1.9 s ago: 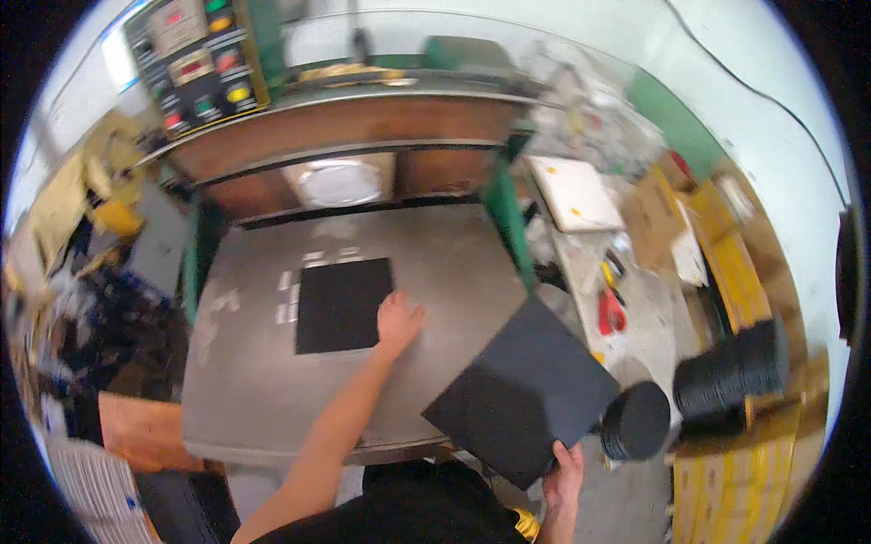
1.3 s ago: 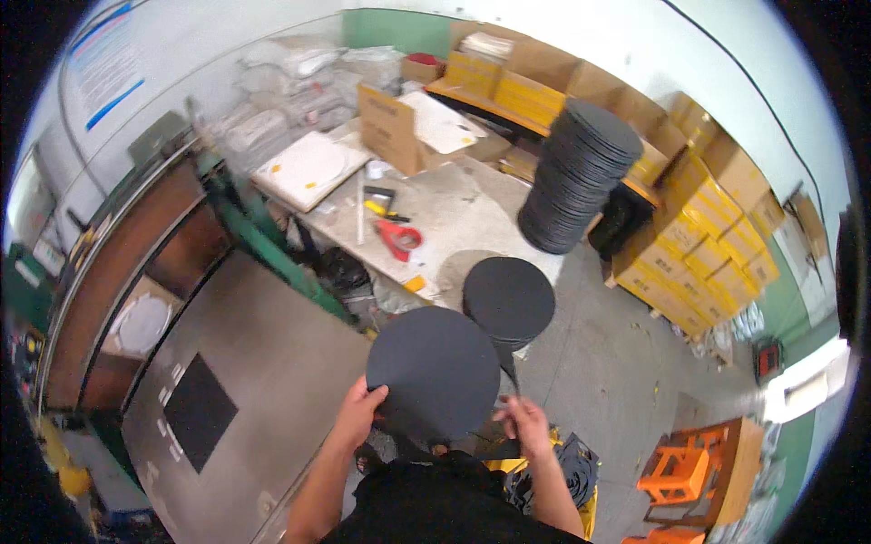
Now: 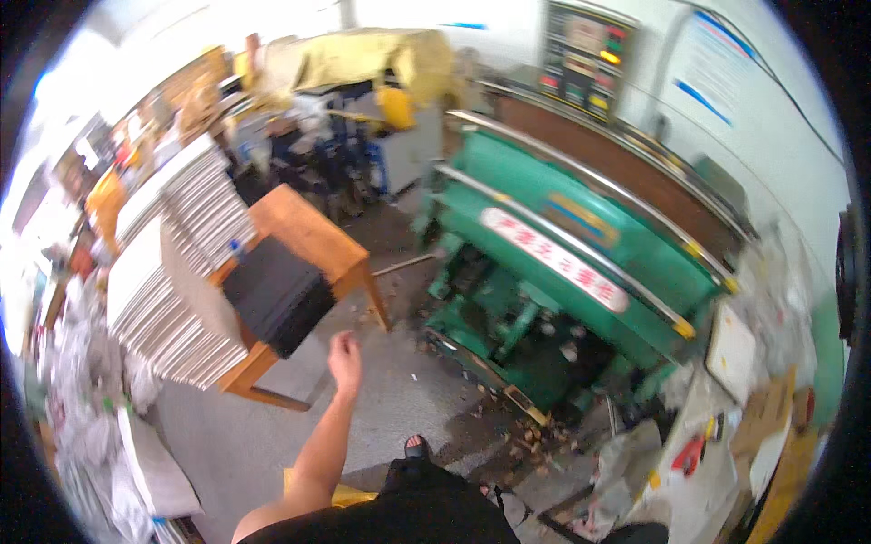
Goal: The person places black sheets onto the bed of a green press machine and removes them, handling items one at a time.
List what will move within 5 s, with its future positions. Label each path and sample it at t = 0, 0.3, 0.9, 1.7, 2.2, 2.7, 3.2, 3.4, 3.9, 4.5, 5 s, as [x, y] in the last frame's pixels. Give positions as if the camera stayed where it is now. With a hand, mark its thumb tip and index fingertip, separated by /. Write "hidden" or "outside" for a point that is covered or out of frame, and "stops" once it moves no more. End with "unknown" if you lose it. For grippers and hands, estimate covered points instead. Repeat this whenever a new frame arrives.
black sheet cut into a disc: [559, 270] [559, 270] [559, 270] [559, 270] [547, 282] [629, 279] [635, 419] [623, 423] [604, 475] [652, 533] outside
black sheet cut into a disc: [271, 287] [276, 289] [278, 319] [397, 300] [480, 365] [538, 294] [553, 281] [547, 279] [552, 290] stops
left hand: [356, 343]/[353, 338] [253, 338]/[246, 341] [263, 367]/[271, 369] [337, 321]/[339, 306] [436, 380]/[440, 368] [526, 319]/[526, 320] [579, 320]/[578, 294] [579, 314]/[580, 293] [619, 391]/[614, 405] [642, 511]/[648, 509] [634, 529]/[632, 526]
right hand: [528, 533]/[522, 533] [522, 478]/[518, 481] [518, 486]/[516, 494] [582, 347]/[581, 341] [578, 301]/[576, 305] [649, 325]/[647, 317] [642, 467]/[649, 458] [633, 483]/[643, 472] [598, 521]/[605, 515] outside outside

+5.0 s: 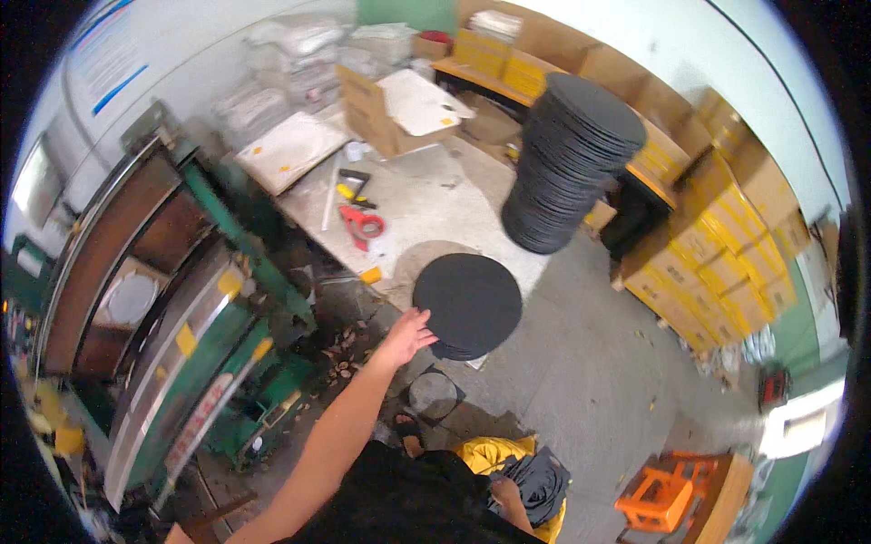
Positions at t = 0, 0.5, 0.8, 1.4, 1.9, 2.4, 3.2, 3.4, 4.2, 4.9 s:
black sheet cut into a disc: [169, 383] [169, 383] [169, 383] [169, 383] [169, 383] [169, 383] [180, 311] [240, 311] [291, 397] [469, 306]
black sheet cut into a disc: outside outside outside outside outside outside [190, 401] [183, 389] stops
left hand: [421, 315]/[423, 310] outside outside outside outside outside [208, 419]/[213, 414] [203, 407]/[209, 404] [229, 377]/[240, 372] [428, 326]/[430, 314]
right hand: [490, 489]/[493, 483] [451, 425]/[450, 420] [391, 426]/[394, 422] [413, 440]/[408, 436] [380, 457]/[386, 453] [211, 370]/[221, 366] [221, 307]/[221, 299] [288, 317]/[291, 302] [344, 428]/[347, 415] [571, 481]/[577, 481]

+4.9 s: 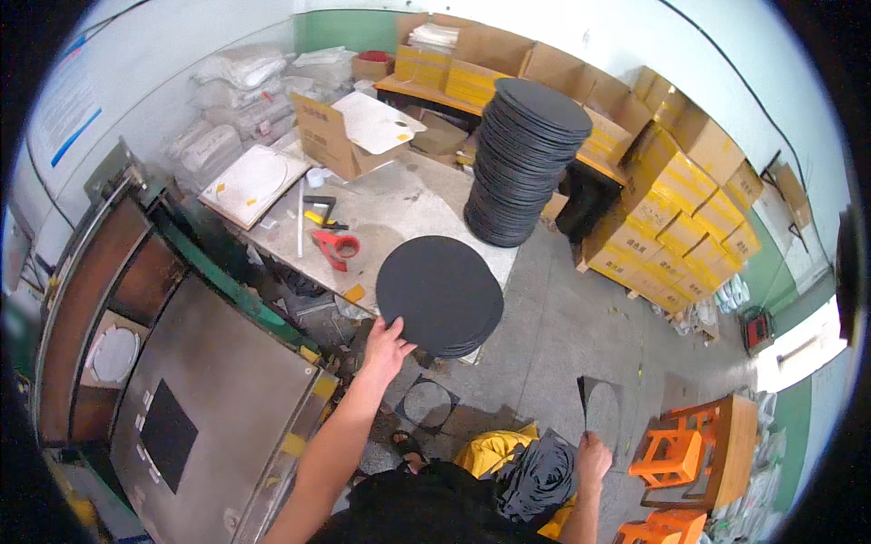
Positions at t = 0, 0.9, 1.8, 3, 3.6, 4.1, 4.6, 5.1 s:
black sheet cut into a disc: [434, 291] [447, 304] stops
black sheet cut into a disc: [167, 434] hidden hidden [171, 442] [149, 435] [234, 363] [245, 399] [271, 414]
black sheet cut into a disc: outside outside outside [253, 542] [223, 499] [174, 440] stops
left hand: [399, 320]/[397, 309] [346, 491]/[343, 488] outside outside [253, 538]/[253, 529] [202, 462]/[205, 461] [195, 405]/[178, 404] [243, 446]/[240, 423]
right hand: [581, 442]/[586, 441] [481, 421]/[483, 424] [389, 441]/[394, 439] [191, 402]/[194, 401] [168, 413]/[170, 410] [285, 353]/[289, 339] [312, 407]/[310, 386] [351, 421]/[349, 405]

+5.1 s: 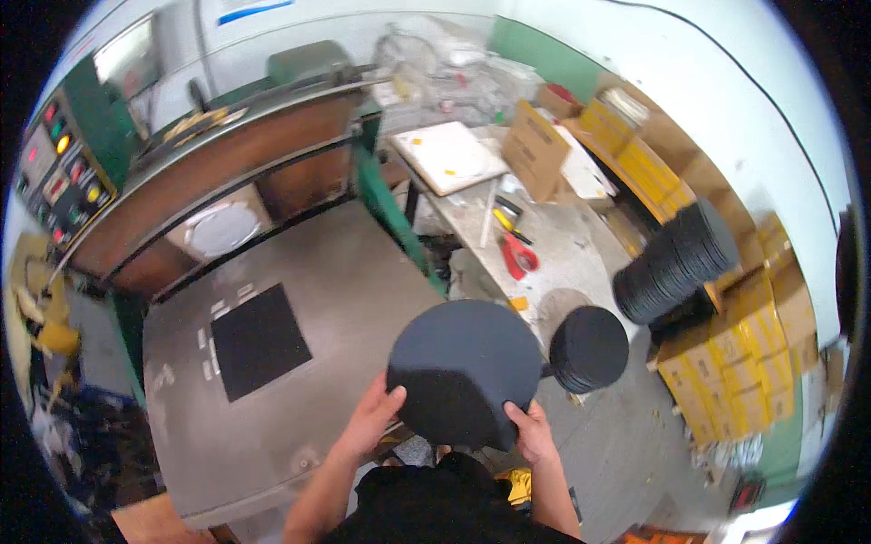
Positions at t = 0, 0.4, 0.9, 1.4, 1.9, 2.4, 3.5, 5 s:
black sheet cut into a disc: [464, 371] [556, 346] [603, 347] [593, 347] stops
black sheet cut into a disc: [260, 341] [260, 341] hidden hidden hidden hidden [260, 351] [453, 376]
black sheet cut into a disc: outside outside outside outside outside outside [323, 497] [263, 347]
black sheet offcut frame: hidden [592, 438] [618, 514] hidden hidden hidden hidden hidden
left hand: [400, 391]/[397, 366] [501, 359]/[501, 344] [569, 350]/[566, 342] [469, 389]/[468, 385] outside outside outside/[320, 535] [365, 346]/[380, 343]
right hand: [509, 405]/[507, 389] [628, 445]/[618, 444] [585, 516]/[598, 519] [539, 460]/[536, 464] [477, 421]/[483, 423] [441, 443]/[443, 440] [293, 325]/[296, 327] [512, 401]/[509, 383]

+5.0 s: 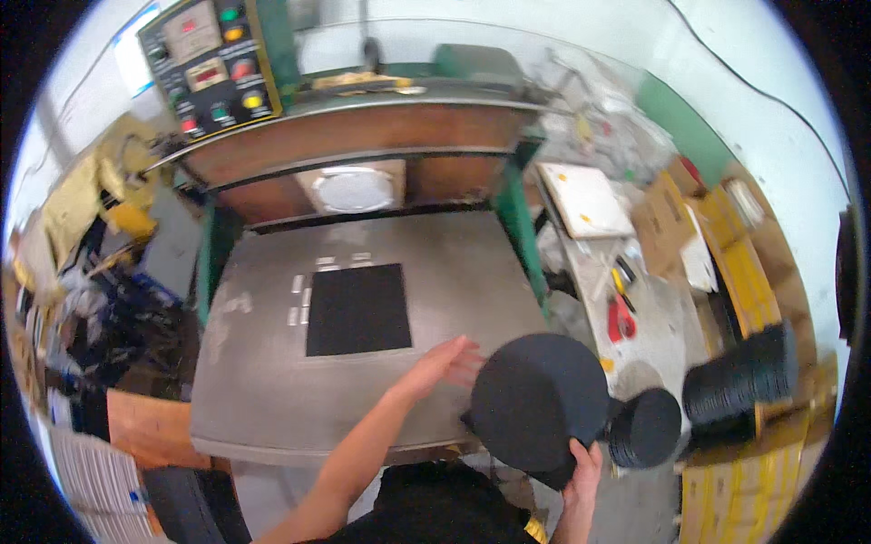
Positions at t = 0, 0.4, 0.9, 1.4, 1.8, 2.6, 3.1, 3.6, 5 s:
black sheet cut into a disc: [539, 401] [551, 420] [656, 410] [638, 420] stops
black sheet cut into a disc: [358, 309] [358, 309] [358, 309] [358, 309] [358, 309] [358, 309] [358, 309] [358, 309] [521, 373]
black square sheet: [182, 506] [182, 506] [182, 506] [182, 506] [182, 506] [190, 510] [184, 532] [315, 468] [367, 313]
black sheet offcut frame: hidden [596, 483] outside hidden hidden hidden hidden hidden hidden
left hand: [466, 345]/[477, 347] [517, 429]/[525, 417] [645, 425]/[644, 419] [623, 436]/[616, 434] [344, 477]/[347, 478] outside outside [320, 519]/[310, 503] [395, 354]/[375, 349]
right hand: [575, 443]/[578, 426] [617, 496]/[608, 491] outside outside [569, 475]/[565, 479] [486, 471]/[490, 476] [443, 468]/[446, 458] [413, 306]/[418, 310] [571, 383]/[565, 371]

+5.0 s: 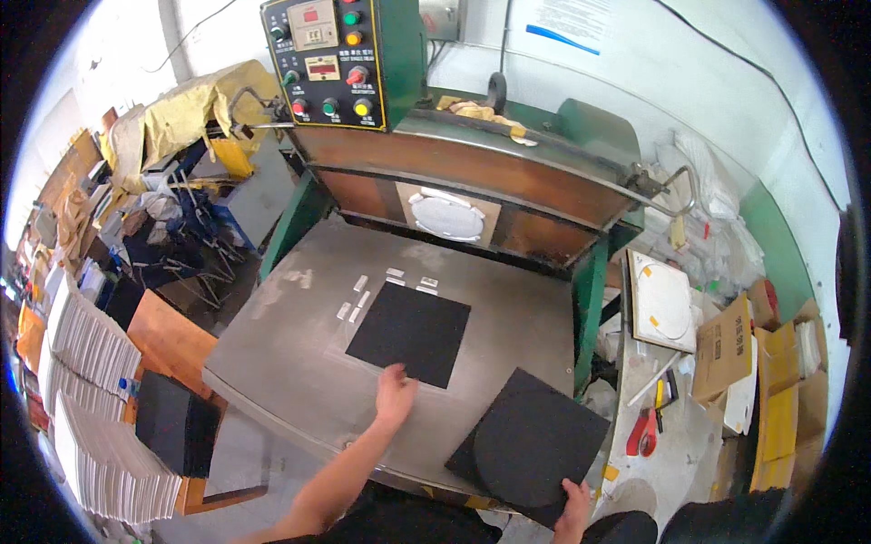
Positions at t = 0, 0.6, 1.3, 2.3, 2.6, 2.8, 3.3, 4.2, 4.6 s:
black sheet cut into a disc: [529, 447] [523, 489] [620, 513] [617, 529] hidden hidden hidden hidden hidden
black square sheet: [166, 420] [166, 420] [166, 420] [166, 420] [166, 420] [175, 423] [188, 450] [361, 487] [383, 437]
left hand: [420, 381]/[404, 369] [493, 408]/[499, 408] [601, 519]/[606, 509] [437, 494]/[438, 491] [231, 482]/[233, 482] [193, 471]/[189, 476] [201, 503]/[207, 498] [311, 526]/[314, 514] [352, 479]/[359, 473]
right hand: [570, 477]/[571, 463] [529, 542]/[539, 531] outside outside [502, 535]/[501, 536] [482, 515]/[483, 514] [467, 525]/[471, 526] [448, 345]/[450, 346] [460, 333]/[458, 327]

